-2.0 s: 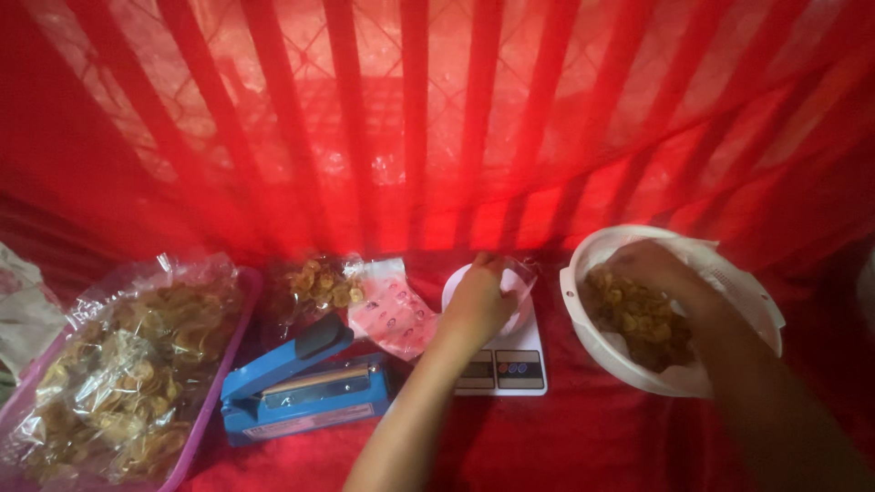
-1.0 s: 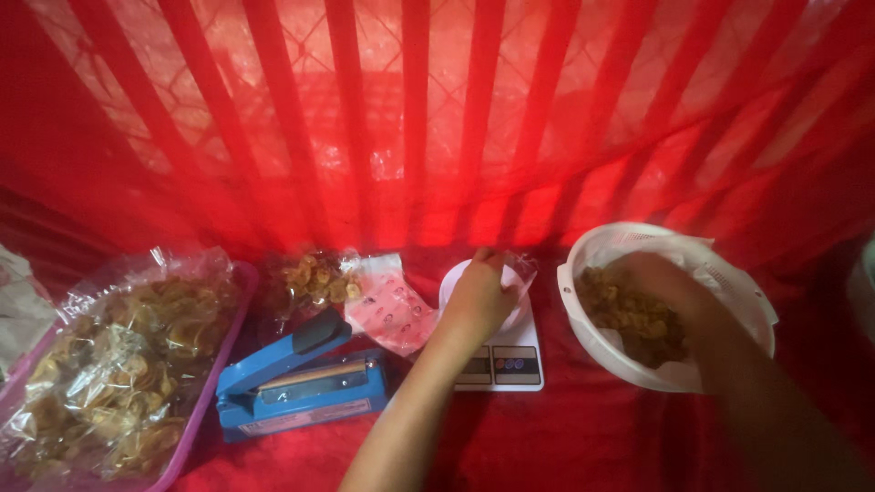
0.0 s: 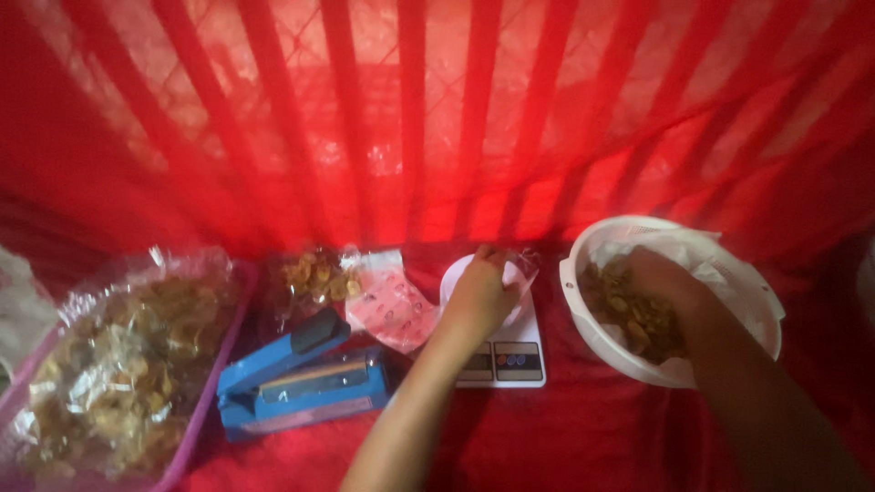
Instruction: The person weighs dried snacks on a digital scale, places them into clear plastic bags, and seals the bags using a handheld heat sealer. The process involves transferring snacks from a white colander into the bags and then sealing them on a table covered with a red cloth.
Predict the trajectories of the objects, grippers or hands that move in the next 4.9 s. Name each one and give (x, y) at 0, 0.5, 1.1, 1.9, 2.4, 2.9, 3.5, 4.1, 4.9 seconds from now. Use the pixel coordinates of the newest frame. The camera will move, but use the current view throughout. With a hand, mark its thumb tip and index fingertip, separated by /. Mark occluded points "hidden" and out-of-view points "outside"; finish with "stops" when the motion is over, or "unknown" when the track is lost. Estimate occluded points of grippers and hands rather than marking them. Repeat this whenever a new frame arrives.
left hand: (511, 288)/(510, 259) (526, 289)/(523, 269) (513, 291)/(516, 261) (514, 289)/(515, 259) (520, 291)/(523, 264) (524, 293)/(525, 269) (518, 288)/(519, 255) stops
right hand: (611, 286)/(617, 288) (619, 262)/(620, 263) (568, 275)/(584, 278) (637, 323)/(647, 322) (625, 299)/(632, 299) (619, 274)/(620, 275) (632, 306)/(638, 299) (645, 298)/(656, 284) (687, 278)/(697, 262)

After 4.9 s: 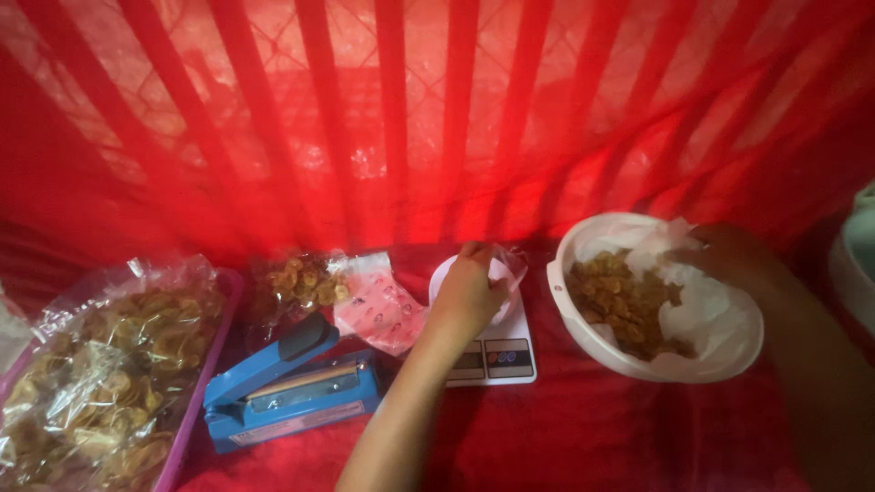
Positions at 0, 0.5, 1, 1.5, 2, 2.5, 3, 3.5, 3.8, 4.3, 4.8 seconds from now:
white plastic colander: (658, 297) (617, 297) (623, 294) (635, 297) (630, 297) stops
left hand: (499, 286)/(500, 257) (512, 289)/(510, 263) (536, 304)/(534, 280) (549, 304)/(548, 277) (495, 292)/(500, 263) (483, 287)/(491, 258) (493, 278)/(487, 251) (495, 282)/(489, 254) (508, 289)/(511, 273) (500, 282)/(496, 258) (500, 284)/(499, 261)
right hand: (668, 267)/(678, 251) (625, 294)/(627, 274) (591, 293)/(584, 271) (607, 300)/(596, 276) (674, 271)/(669, 251) (606, 310)/(611, 306) (526, 243)/(531, 243) (599, 265)/(598, 267) (572, 256)/(570, 255) (598, 275)/(595, 271) (601, 277)/(587, 263)

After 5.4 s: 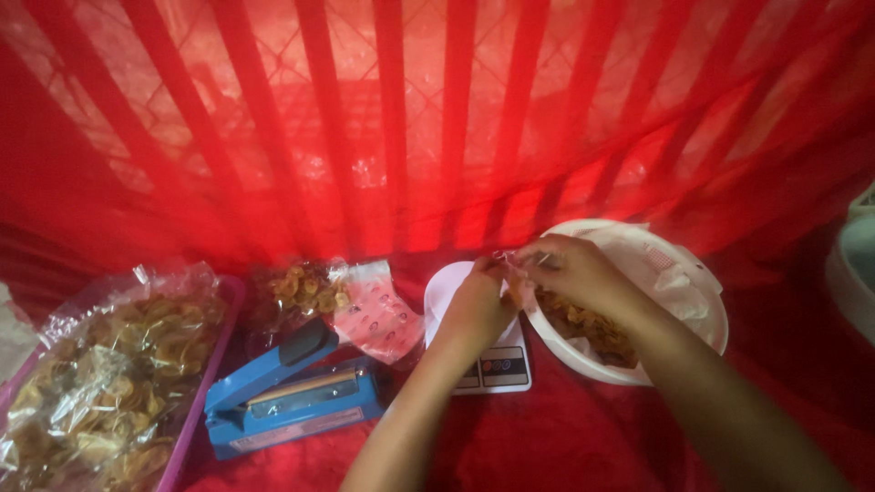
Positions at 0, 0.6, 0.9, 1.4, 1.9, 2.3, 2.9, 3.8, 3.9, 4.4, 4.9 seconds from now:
small clear plastic bag: (515, 280) (504, 286) (508, 280) (504, 279) (502, 281) (499, 280) (503, 281) (502, 282) (504, 279) (502, 284) (496, 283)
round golden banana chip: hidden hidden hidden hidden hidden hidden hidden hidden (573, 296) (517, 267) (501, 274)
left hand: (509, 294)/(514, 278) (500, 292)/(504, 272) (506, 291)/(508, 275) (502, 291)/(502, 273) (497, 285)/(499, 267) (498, 285)/(494, 266) (501, 288)/(503, 272) (498, 290)/(499, 264) (500, 291)/(501, 267) (502, 291)/(508, 274) (494, 286)/(491, 260)
right hand: (532, 270)/(526, 263) (557, 312)/(555, 275) (558, 314)/(554, 280) (575, 320)/(565, 291) (589, 304)/(581, 285) (590, 288)/(587, 285) (576, 279)/(575, 278) (578, 295)/(570, 293) (582, 288)/(571, 286) (522, 254)/(517, 249) (505, 261)/(499, 256)

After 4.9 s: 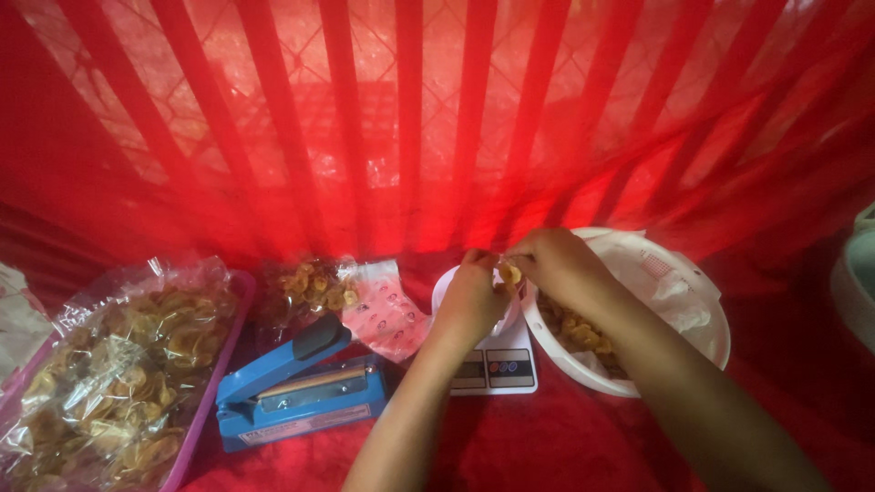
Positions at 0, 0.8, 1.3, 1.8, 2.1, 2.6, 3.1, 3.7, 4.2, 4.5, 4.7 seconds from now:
round golden banana chip: hidden hidden hidden (535, 263) (514, 268) (515, 266) hidden hidden hidden hidden hidden
left hand: (502, 286)/(500, 260) (505, 283)/(500, 260) (507, 285)/(504, 261) (510, 285)/(509, 260) (506, 285)/(502, 260) (508, 279)/(506, 254) (514, 279)/(506, 253) (500, 277)/(496, 259) (504, 282)/(501, 256) (510, 285)/(513, 269) (513, 282)/(513, 271)
right hand: (514, 260)/(508, 256) (568, 265)/(572, 263) (578, 286)/(576, 277) (547, 269)/(531, 250) (567, 257)/(567, 250) (572, 272)/(575, 270) (522, 257)/(520, 252) (586, 297)/(592, 295) (603, 316)/(598, 307) (561, 275)/(560, 271) (524, 271)/(522, 263)

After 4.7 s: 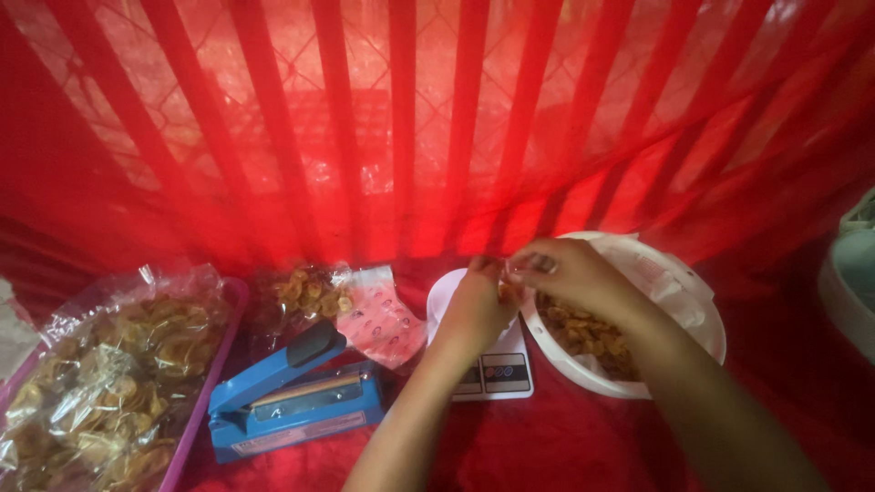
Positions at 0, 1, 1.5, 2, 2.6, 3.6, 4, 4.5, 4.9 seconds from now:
left hand: (507, 286)/(507, 276) (496, 282)/(494, 257) (515, 285)/(520, 270) (509, 288)/(508, 275) (505, 285)/(497, 259) (503, 289)/(501, 264) (505, 288)/(502, 263) (503, 288)/(502, 267) (508, 294)/(505, 272)
right hand: (517, 274)/(515, 267) (612, 308)/(607, 305) (567, 271)/(568, 271) (591, 297)/(590, 296) (591, 290)/(577, 282) (575, 291)/(571, 290) (580, 311)/(567, 298) (562, 270)/(554, 258) (507, 268)/(503, 248)

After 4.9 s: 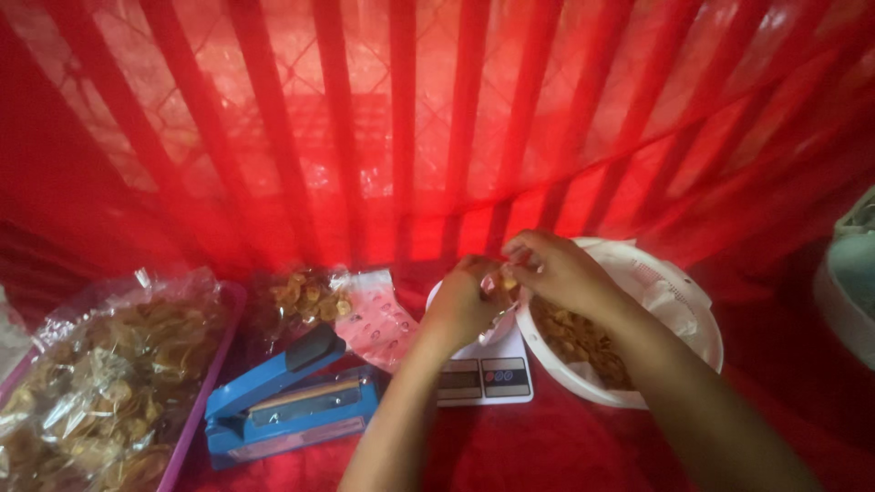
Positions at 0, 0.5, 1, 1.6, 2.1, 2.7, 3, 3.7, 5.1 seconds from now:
small clear plastic bag: (499, 287) (491, 297) (486, 281) (477, 292) (476, 290) (478, 297) (480, 297) (474, 298) (485, 304)
left hand: (507, 296)/(504, 274) (483, 298)/(497, 274) (463, 284)/(467, 284) (454, 281)/(453, 272) (454, 283)/(446, 279) (456, 310)/(472, 305) (458, 315)/(472, 304) (443, 312)/(460, 306) (456, 302)/(446, 301)
right hand: (506, 271)/(502, 251) (493, 281)/(501, 276) (508, 256)/(518, 259) (500, 279)/(511, 287) (502, 281)/(512, 291) (500, 306)/(515, 298) (520, 332)/(522, 301) (595, 270)/(584, 262) (506, 293)/(496, 279)

